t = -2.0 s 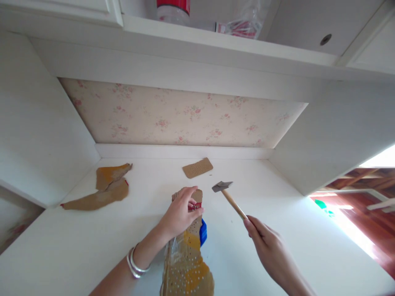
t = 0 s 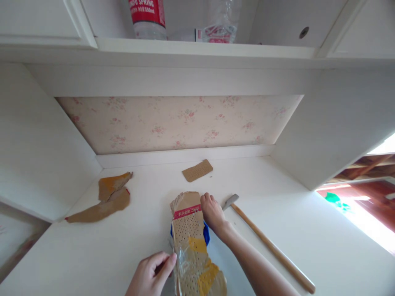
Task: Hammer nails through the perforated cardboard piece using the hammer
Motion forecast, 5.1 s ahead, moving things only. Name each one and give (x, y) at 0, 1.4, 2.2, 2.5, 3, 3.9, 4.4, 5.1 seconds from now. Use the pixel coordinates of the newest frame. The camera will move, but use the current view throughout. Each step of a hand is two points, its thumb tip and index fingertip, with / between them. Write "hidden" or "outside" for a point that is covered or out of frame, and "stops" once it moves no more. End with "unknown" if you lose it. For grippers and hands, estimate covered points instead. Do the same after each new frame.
wooden-handled hammer: (262, 237) (262, 237) (262, 237) (262, 237) (262, 237) (262, 237) (253, 230) (235, 223)
perforated cardboard with red stripes: (193, 248) (192, 253) (192, 250) (193, 249) (190, 251) (194, 257) stops
small metal nail: hidden (201, 204) (194, 211) (193, 210) (194, 209) stops
left hand: (177, 255)/(167, 278) (193, 239)/(201, 233) (210, 245)/(211, 232) (209, 245)/(212, 235) (192, 212)/(194, 203) (194, 207)/(197, 209) stops
right hand: (205, 204)/(200, 204) (203, 206)/(199, 205) (199, 210)/(193, 213) (198, 210)/(192, 214) (196, 211)/(192, 215) (245, 214)/(241, 215) (251, 229)/(251, 226) (234, 220)/(230, 230)

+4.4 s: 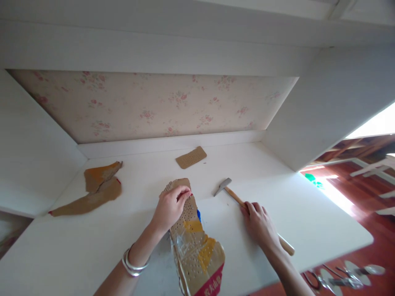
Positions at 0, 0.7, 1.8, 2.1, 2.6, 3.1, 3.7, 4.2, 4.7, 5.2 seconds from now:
wooden-handled hammer: (246, 209) (232, 204) (212, 212) (215, 208) (217, 208) (215, 211) (213, 217) (211, 214) (213, 213) (218, 213)
left hand: (190, 193)/(191, 194) (190, 193)/(192, 195) (189, 194)/(189, 182) (190, 193)/(192, 194) (190, 194)/(193, 193) (191, 195)/(195, 194) (190, 195)/(189, 186) (191, 196)/(191, 186) (191, 196)/(192, 186) (191, 196)/(192, 189)
right hand: (243, 209)/(242, 206) (228, 202)/(225, 211) (218, 217)/(221, 231) (219, 216)/(220, 229) (219, 215)/(221, 228) (219, 216)/(220, 230) (218, 219)/(221, 234) (218, 220)/(220, 233) (218, 219)/(223, 234) (220, 217)/(223, 232)

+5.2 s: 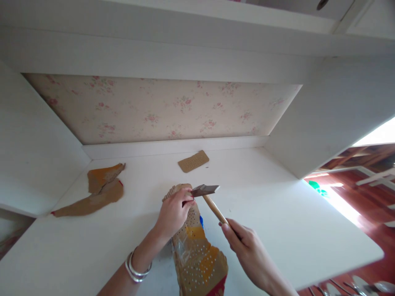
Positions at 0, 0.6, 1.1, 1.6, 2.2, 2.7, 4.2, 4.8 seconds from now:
wooden-handled hammer: (224, 221) (222, 221) (224, 221) (226, 221) (228, 222) (225, 218) (239, 208) (235, 197)
left hand: (192, 201)/(194, 194) (193, 202)/(194, 193) (193, 203)/(195, 198) (194, 203)/(196, 203) (196, 208)/(195, 191) (195, 208)/(195, 191) (181, 190)/(183, 184) (165, 190)/(166, 202)
right hand: (222, 224)/(225, 239) (221, 224)/(227, 241) (223, 223)/(228, 241) (224, 226)/(226, 240) (225, 226)/(226, 240) (220, 225)/(222, 237) (234, 216)/(234, 223) (232, 198)/(231, 199)

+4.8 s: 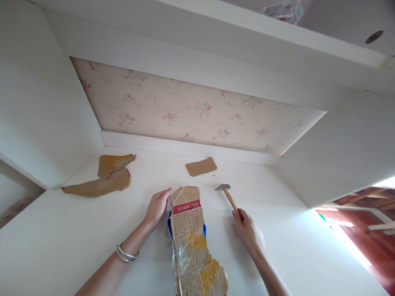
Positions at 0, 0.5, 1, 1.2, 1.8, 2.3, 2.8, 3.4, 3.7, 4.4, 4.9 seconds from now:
wooden-handled hammer: (237, 212) (243, 214) (251, 220) (253, 225) (257, 232) stops
perforated cardboard with red stripes: (192, 243) (192, 243) (192, 246) (192, 243) (190, 226) (165, 172) (177, 177) (186, 195) (187, 185) (181, 187) (181, 186)
blue plastic basket: (204, 231) (204, 231) (204, 231) (204, 231) (204, 231) (185, 230) (192, 244) stops
left hand: (172, 189)/(170, 201) (164, 199)/(158, 215) outside (199, 294)/(196, 288) (164, 251)/(171, 235) (151, 191)/(150, 184) (158, 186)/(164, 185) (168, 197)/(171, 194) (169, 180)/(176, 183) (190, 189)/(187, 201) (190, 191)/(190, 196)
right hand: (236, 212)/(235, 213) (244, 217)/(242, 221) (254, 224)/(252, 225) (255, 231)/(254, 223) (248, 220)/(232, 214) (200, 232)/(194, 223) (207, 208)/(200, 204) (215, 190)/(210, 192) (216, 192)/(212, 190) (203, 200)/(199, 195) (199, 201)/(198, 207)

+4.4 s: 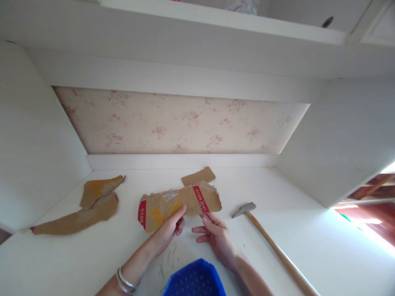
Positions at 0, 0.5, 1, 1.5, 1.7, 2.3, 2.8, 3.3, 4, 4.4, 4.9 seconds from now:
left hand: (186, 205)/(184, 221) (186, 208)/(187, 215) (184, 208)/(185, 212) (190, 215)/(191, 223) (190, 216)/(193, 224) (193, 223)/(193, 224) (192, 221)/(192, 225) (192, 224)/(192, 224) (194, 224)/(194, 223) (196, 228)/(197, 225) (194, 224)/(195, 222)
right hand: (202, 217)/(197, 211) (199, 220)/(198, 227) (198, 222)/(197, 228) (198, 223)/(195, 231) (197, 224)/(193, 232) (199, 228)/(196, 237) (198, 229)/(194, 238) (199, 226)/(195, 235) (205, 230)/(201, 241) (200, 231)/(195, 237) (198, 230)/(193, 233)

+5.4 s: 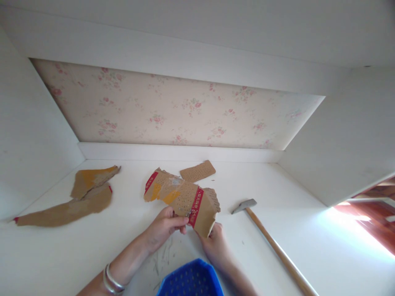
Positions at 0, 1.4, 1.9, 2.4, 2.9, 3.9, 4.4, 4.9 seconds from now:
perforated cardboard with red stripes: (181, 197) (183, 198) (180, 195) (173, 196) (176, 202) (156, 195) (162, 196) (169, 200)
left hand: (191, 221)/(192, 219) (190, 225)/(193, 220) (188, 216)/(187, 218) (195, 220)/(197, 222) (194, 219)/(191, 235) (181, 202)/(181, 222) (183, 205)/(184, 228) (190, 214)/(187, 236)
right hand: (196, 225)/(192, 232) (199, 225)/(190, 228) (204, 219)/(197, 224) (197, 226)/(195, 213) (198, 227)/(192, 224) (203, 217)/(198, 221) (209, 219)/(207, 223) (198, 223)/(192, 216)

